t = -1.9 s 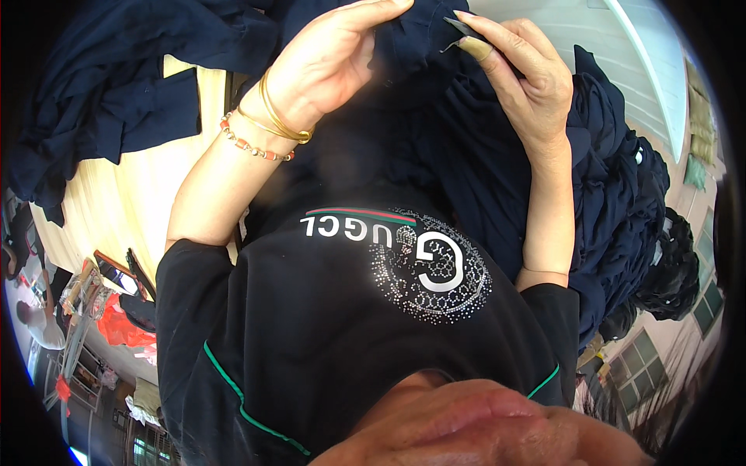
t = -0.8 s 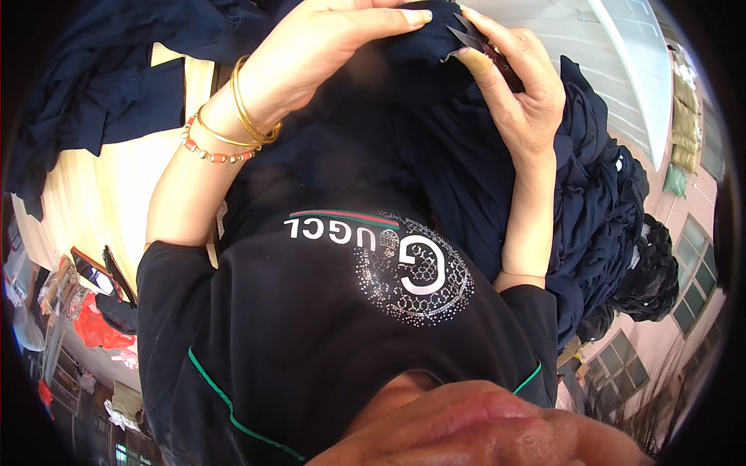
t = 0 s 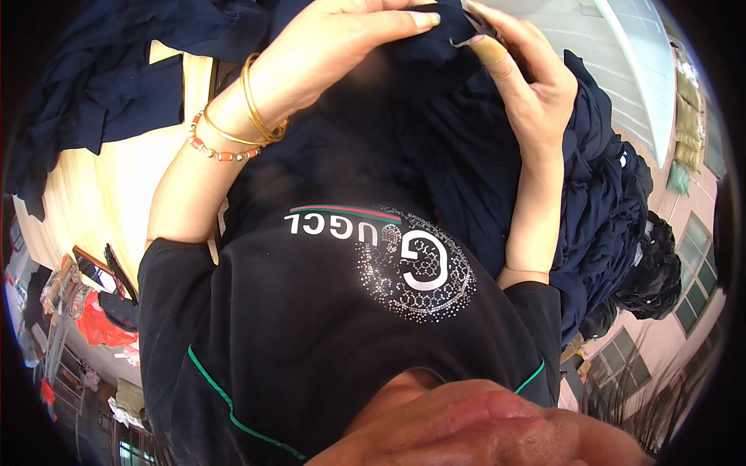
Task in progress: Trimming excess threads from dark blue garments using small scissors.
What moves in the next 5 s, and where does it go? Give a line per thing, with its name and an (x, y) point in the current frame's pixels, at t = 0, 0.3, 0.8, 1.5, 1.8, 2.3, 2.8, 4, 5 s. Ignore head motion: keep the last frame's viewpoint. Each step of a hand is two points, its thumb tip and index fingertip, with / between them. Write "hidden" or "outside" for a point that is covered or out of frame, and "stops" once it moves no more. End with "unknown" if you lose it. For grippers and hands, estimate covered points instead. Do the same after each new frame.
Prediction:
small thread snips: (486, 30) (544, 38) (483, 33) (447, 21) (510, 24) (524, 11) hidden hidden (558, 66)
dark blue garment: (414, 76) (427, 67) (401, 73) (408, 77) (454, 77) outside hidden (47, 146) (47, 146)
dark blue garment: hidden hidden hidden hidden hidden hidden (401, 119) (388, 130) (360, 101)
left hand: (430, 18)/(454, 27) (409, 10)/(416, 3) (382, 8)/(400, 1) (409, 17)/(417, 10) outside unknown
right hand: (463, 42)/(466, 8) (514, 39)/(508, 26) (459, 38)/outside (449, 36)/(450, 8) (484, 23)/outside (517, 20)/outside (613, 92)/(621, 71) unknown

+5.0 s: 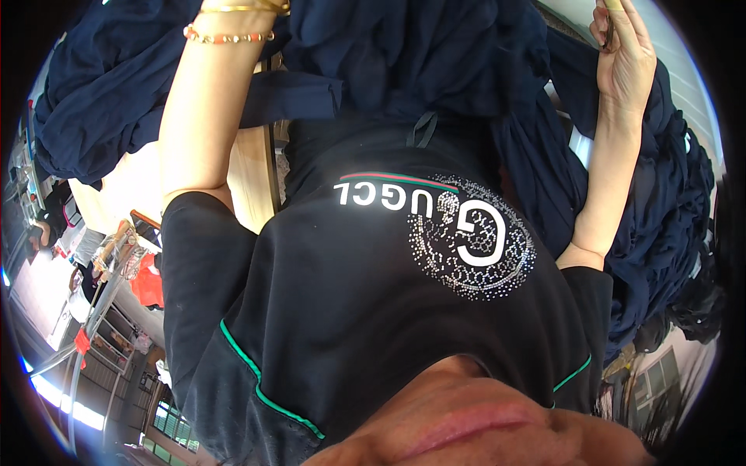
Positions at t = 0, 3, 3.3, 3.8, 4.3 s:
small thread snips: (610, 29) hidden hidden hidden (429, 10)
dark blue garment: (414, 52) (504, 7) (545, 42) (454, 27) (387, 36)

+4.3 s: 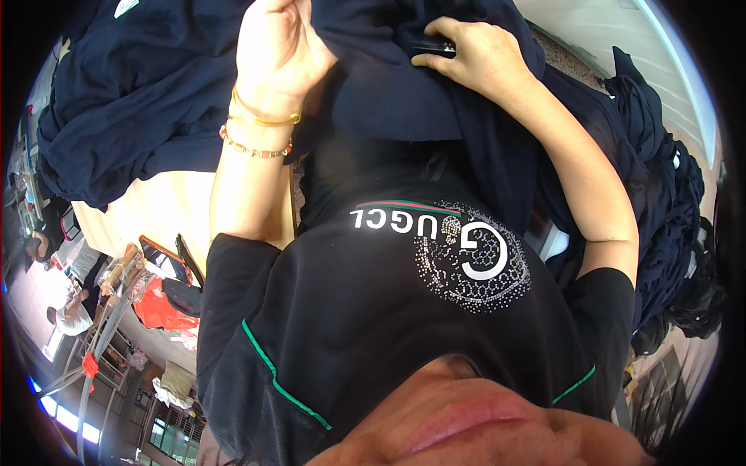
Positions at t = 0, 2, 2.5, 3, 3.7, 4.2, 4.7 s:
small thread snips: (436, 47) outside (513, 1) (505, 0) (511, 2) outside (520, 4)
dark blue garment: (402, 82) (476, 50) (476, 60) (473, 64) (468, 63) (475, 48) (468, 55)
left hand: outside outside (465, 0)/outside outside outside/(488, 1) outside outside
right hand: (418, 59)/(431, 35) outside (498, 9)/outside (496, 13)/outside (502, 16)/outside (543, 3)/outside (500, 14)/outside

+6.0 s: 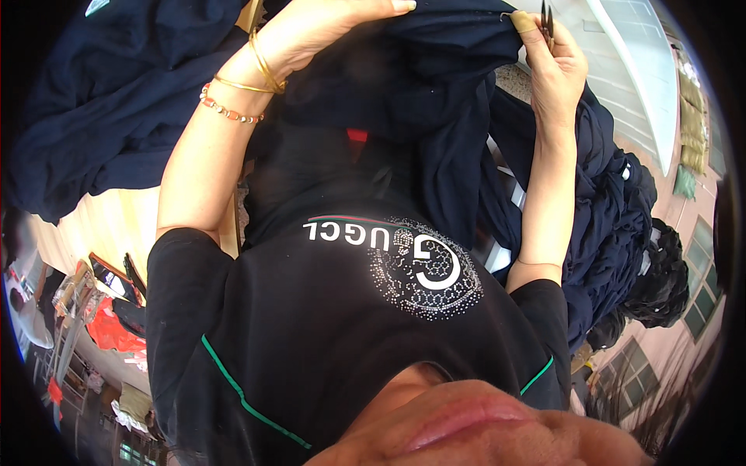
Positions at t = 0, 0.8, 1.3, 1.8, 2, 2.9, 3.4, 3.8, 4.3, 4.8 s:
small thread snips: (548, 28) (462, 28) (480, 25) hidden hidden hidden hidden hidden outside (481, 7)
dark blue garment: (425, 70) (431, 84) (403, 91) (129, 98) (80, 109) (98, 141) stops
dark blue garment: hidden hidden hidden (460, 90) (460, 90) (447, 86) (367, 38) (378, 48) (372, 42) (393, 65)
left hand: (412, 4)/(432, 8) (412, 20)/(429, 15) (423, 48)/(428, 37) unknown
right hand: (522, 24)/(518, 15) (445, 25)/outside (480, 35)/(478, 12) (569, 18)/(559, 4) (573, 17)/outside (564, 9)/(550, 18) (476, 37)/(480, 7) (536, 8)/(534, 15) outside/(446, 5) (449, 19)/(441, 21)

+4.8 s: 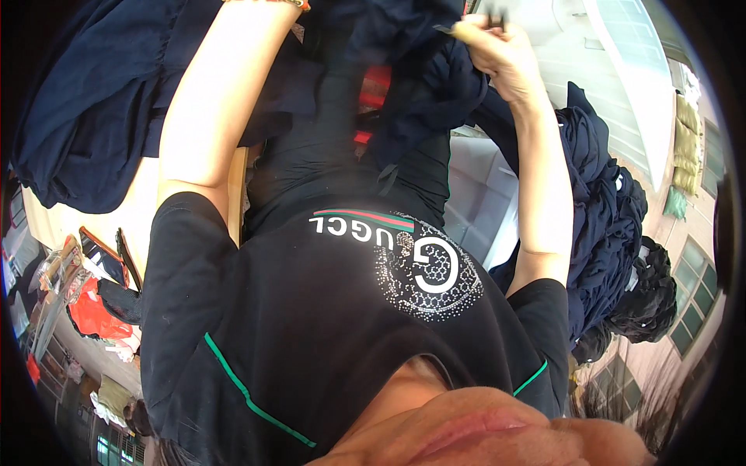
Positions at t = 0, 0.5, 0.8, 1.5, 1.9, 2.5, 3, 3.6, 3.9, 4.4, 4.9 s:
small thread snips: (497, 20) (602, 44) (602, 46) (556, 27) (518, 17) hidden hidden hidden hidden (531, 34) (514, 33)
dark blue garment: (420, 58) (464, 51) (461, 50) (447, 58) (436, 54) (456, 80) (454, 65) (454, 72) (489, 67) (494, 49) (472, 57)
left hand: outside (429, 7)/outside outside (400, 63)/(393, 32) (414, 13)/(420, 8) (459, 6)/(479, 11) outside (407, 32)/(400, 29) outside outside (446, 5)/(461, 15)
right hand: (467, 28)/(458, 29) (595, 33)/(584, 61) (593, 36)/(584, 57) (566, 25)/(549, 12) (491, 11)/outside outside (528, 2)/(517, 2) (518, 3)/outside (504, 2)/(488, 2) (496, 12)/(488, 17) (547, 19)/(519, 10)

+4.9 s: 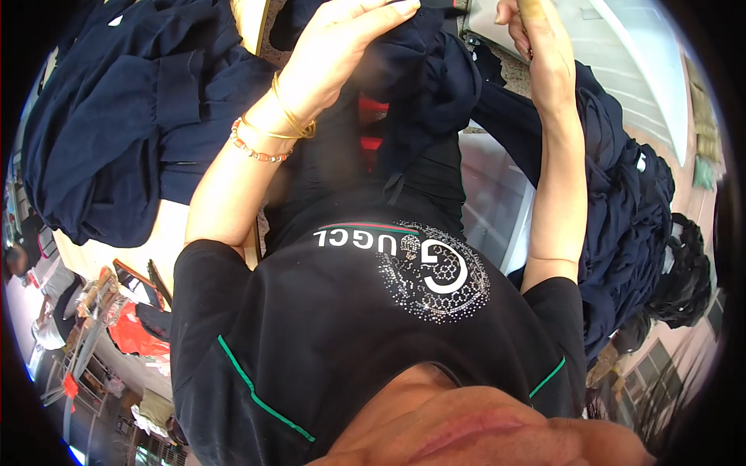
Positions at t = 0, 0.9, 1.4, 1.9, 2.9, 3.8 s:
small thread snips: (488, 17) (448, 25) (587, 22) (480, 24) (560, 20) (463, 23)
dark blue garment: (425, 64) (421, 77) (446, 52) (421, 69) (435, 60) (422, 80)
left hand: (405, 6)/(426, 12) (404, 7)/(428, 19) (401, 19)/(420, 20) (421, 10)/(440, 12) (411, 22)/(412, 22) (417, 25)/(430, 25)
right hand: outside (441, 36)/(434, 7) (572, 18)/(556, 10) (460, 37)/outside (537, 23)/(527, 10) (456, 32)/(447, 6)

